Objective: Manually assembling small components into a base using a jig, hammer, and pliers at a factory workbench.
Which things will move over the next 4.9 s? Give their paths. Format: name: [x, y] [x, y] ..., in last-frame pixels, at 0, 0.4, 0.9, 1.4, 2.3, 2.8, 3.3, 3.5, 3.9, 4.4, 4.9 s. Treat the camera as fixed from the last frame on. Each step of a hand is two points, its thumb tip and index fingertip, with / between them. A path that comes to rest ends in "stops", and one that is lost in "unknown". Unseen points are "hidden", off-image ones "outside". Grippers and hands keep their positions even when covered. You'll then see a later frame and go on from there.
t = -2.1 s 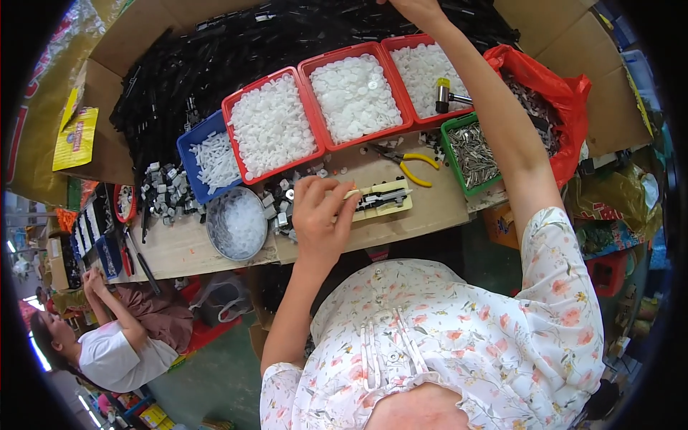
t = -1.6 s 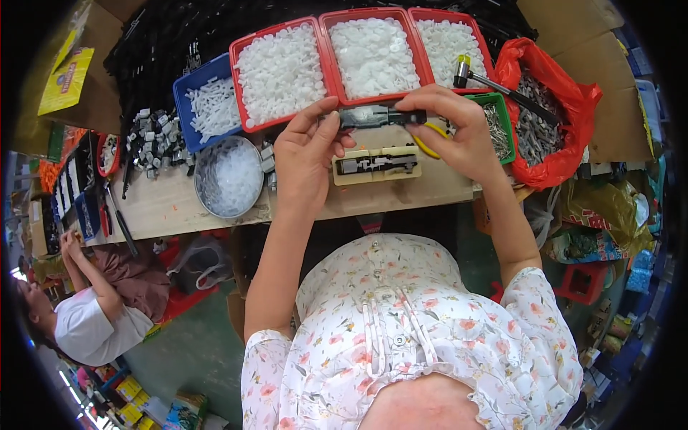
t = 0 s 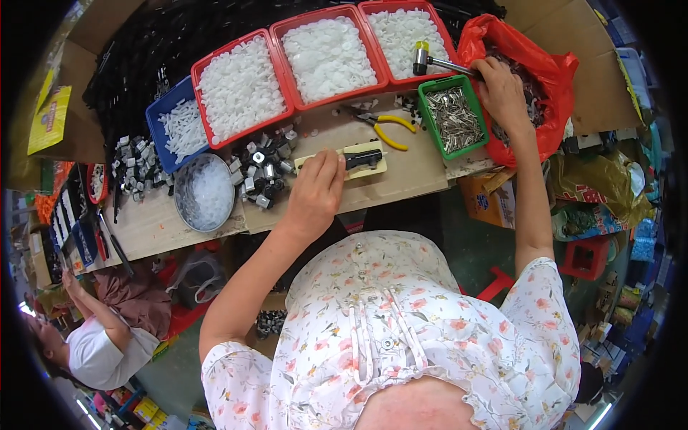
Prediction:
mallet with yellow and black head: [460, 69] [460, 77] [401, 166] [396, 134] [384, 161] [433, 150] [466, 75] [460, 72] stops
yellow-handled pliers: [378, 123] [378, 123] [378, 123] [378, 123] [378, 123] [378, 123] [378, 123] [378, 123] [379, 122] [394, 129] [387, 163]
black plastic base housing: hidden hidden hidden hidden hidden hidden hidden [358, 150] [314, 152] [327, 176] [339, 175]
black plastic housing cover: [355, 160] [353, 159] [349, 160] [342, 158] [337, 160] [347, 158] [360, 158] [358, 147] [314, 152] [327, 176] [339, 175]
left hand: [338, 176]/[340, 156] [335, 180]/[336, 156] [339, 179]/[341, 158] [357, 198]/[355, 170] [339, 193]/[335, 177] [345, 177]/[342, 162] [351, 170]/[351, 149] [351, 170]/[349, 143] [308, 119]/[314, 125] [369, 166]/[337, 170] [362, 170]/[345, 164]
right hand: [483, 77]/[479, 63] [480, 103]/[478, 85] [429, 178]/[425, 159] [419, 166]/[405, 138] [413, 180]/[401, 155] [446, 178]/[436, 156] [479, 89]/[480, 73] [472, 83]/[474, 66] [393, 139]/[393, 128] [407, 139]/[407, 130] [415, 172]/[401, 163]

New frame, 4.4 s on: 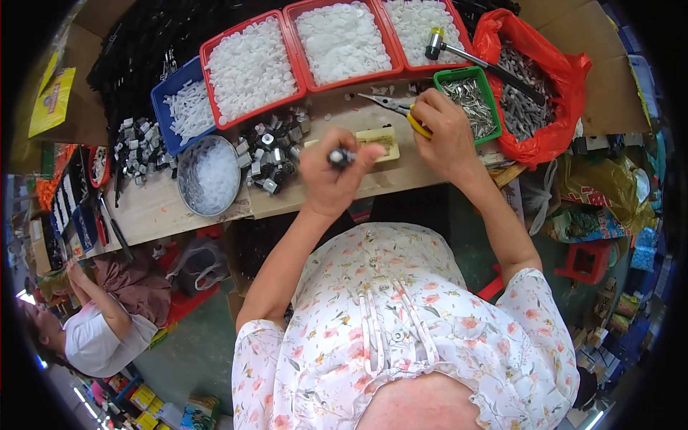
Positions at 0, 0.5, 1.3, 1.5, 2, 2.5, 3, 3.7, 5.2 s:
yellow-handled pliers: [409, 114] [402, 147] [385, 180] [394, 115] [386, 112] stops
black plastic base housing: [340, 158] [352, 157] [330, 230] [280, 252] hidden hidden hidden hidden hidden
black plastic housing cover: [340, 158] [352, 157] [330, 230] [280, 252] hidden hidden hidden hidden hidden
black plastic base housing: hidden hidden hidden hidden hidden hidden [333, 105] [339, 149] hidden
small silver motor: hidden hidden hidden hidden hidden hidden hidden [278, 170] [318, 161]
left hand: [383, 149]/[350, 153] [376, 153]/[358, 148] [339, 206]/[339, 235] [291, 255]/[279, 253] [265, 21]/[269, 13] outside [336, 127]/[327, 106] [289, 184]/[286, 165] [320, 173]/[310, 155]
right hand: [420, 126]/[421, 116] [428, 159]/[415, 148] [411, 182]/[403, 175] [410, 126]/[405, 118] [408, 131]/[397, 110] [403, 126]/[390, 106] [352, 117]/[343, 99] [369, 167]/[351, 149] [335, 170]/[325, 153]

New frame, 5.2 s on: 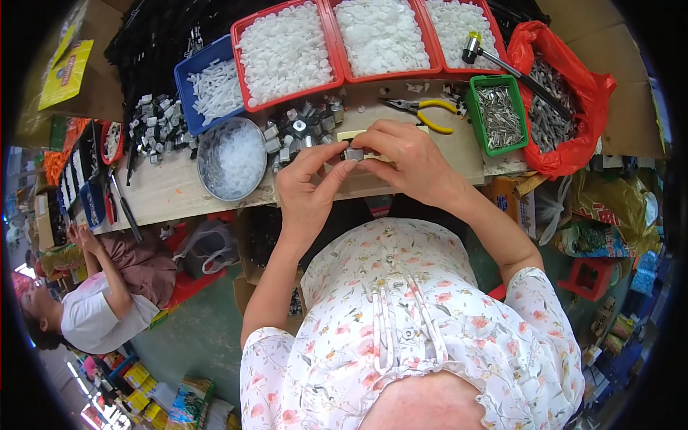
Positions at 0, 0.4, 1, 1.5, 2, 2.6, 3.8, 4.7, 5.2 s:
small white plastic gear: hidden hidden hidden hidden [355, 87] [375, 106] [370, 144] [370, 145] hidden
thin metal pin: hidden hidden hidden hidden [447, 111] [385, 114] [373, 142] hidden hidden
left hand: [351, 167]/[342, 148] [345, 166]/[347, 145] [346, 161]/[350, 145] [303, 69]/[312, 63] [349, 86]/[351, 84] [369, 112]/[367, 104] [367, 162]/[362, 143] [373, 165]/[372, 147] [395, 126]/[384, 120]
right hand: [367, 166]/[359, 147] [367, 154]/[364, 138] [452, 119]/[453, 109] [500, 117]/[501, 111] [451, 117]/[454, 114] [396, 121]/[401, 118] [384, 143]/[382, 134] [384, 143]/[383, 134] [508, 105]/[508, 97]

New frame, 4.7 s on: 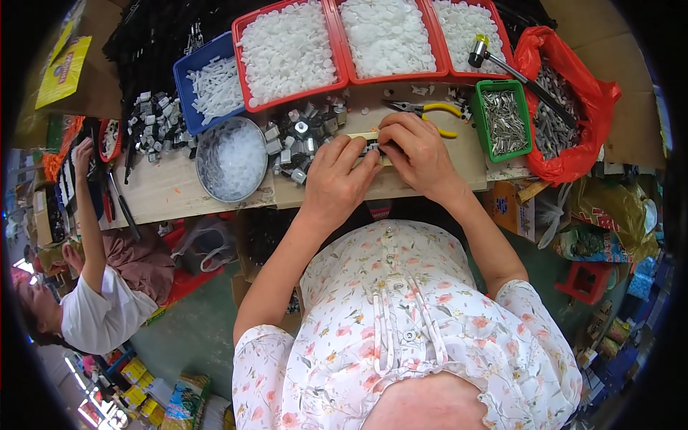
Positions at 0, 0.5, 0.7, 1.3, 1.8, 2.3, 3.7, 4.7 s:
round white plastic gear: hidden hidden hidden hidden [375, 37] [407, 97] [386, 124] [377, 151]
thin metal pin: hidden hidden hidden hidden [488, 100] [412, 98] [389, 129] hidden
left hand: [375, 170]/[374, 152] [398, 131]/[387, 124] [378, 61]/[373, 58] [384, 41]/[382, 41] [371, 40]/[372, 35] [397, 90]/[402, 91] [379, 128]/[386, 129] [375, 173]/[381, 160]
right hand: [387, 148]/[385, 138] [512, 110]/[512, 101] [507, 102]/[508, 96] [514, 108]/[517, 106] [494, 102]/[495, 101] [417, 96]/[422, 94] [397, 133]/[399, 124] [390, 152]/[393, 146]

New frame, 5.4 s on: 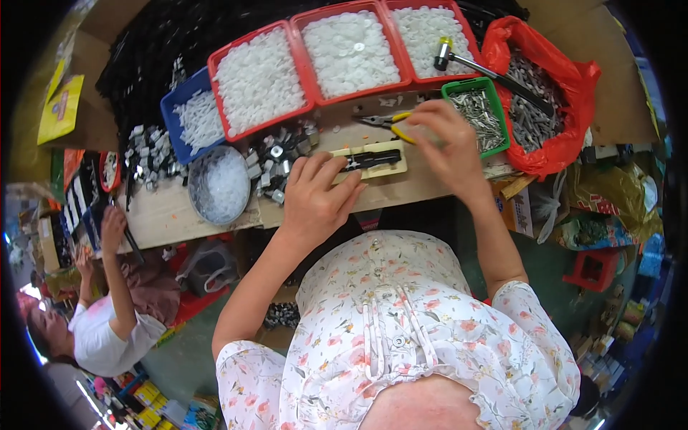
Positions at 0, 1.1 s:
left hand: [358, 187]/[357, 172] [411, 55]/[410, 54]
right hand: [416, 134]/[414, 120] [482, 119]/[485, 116]

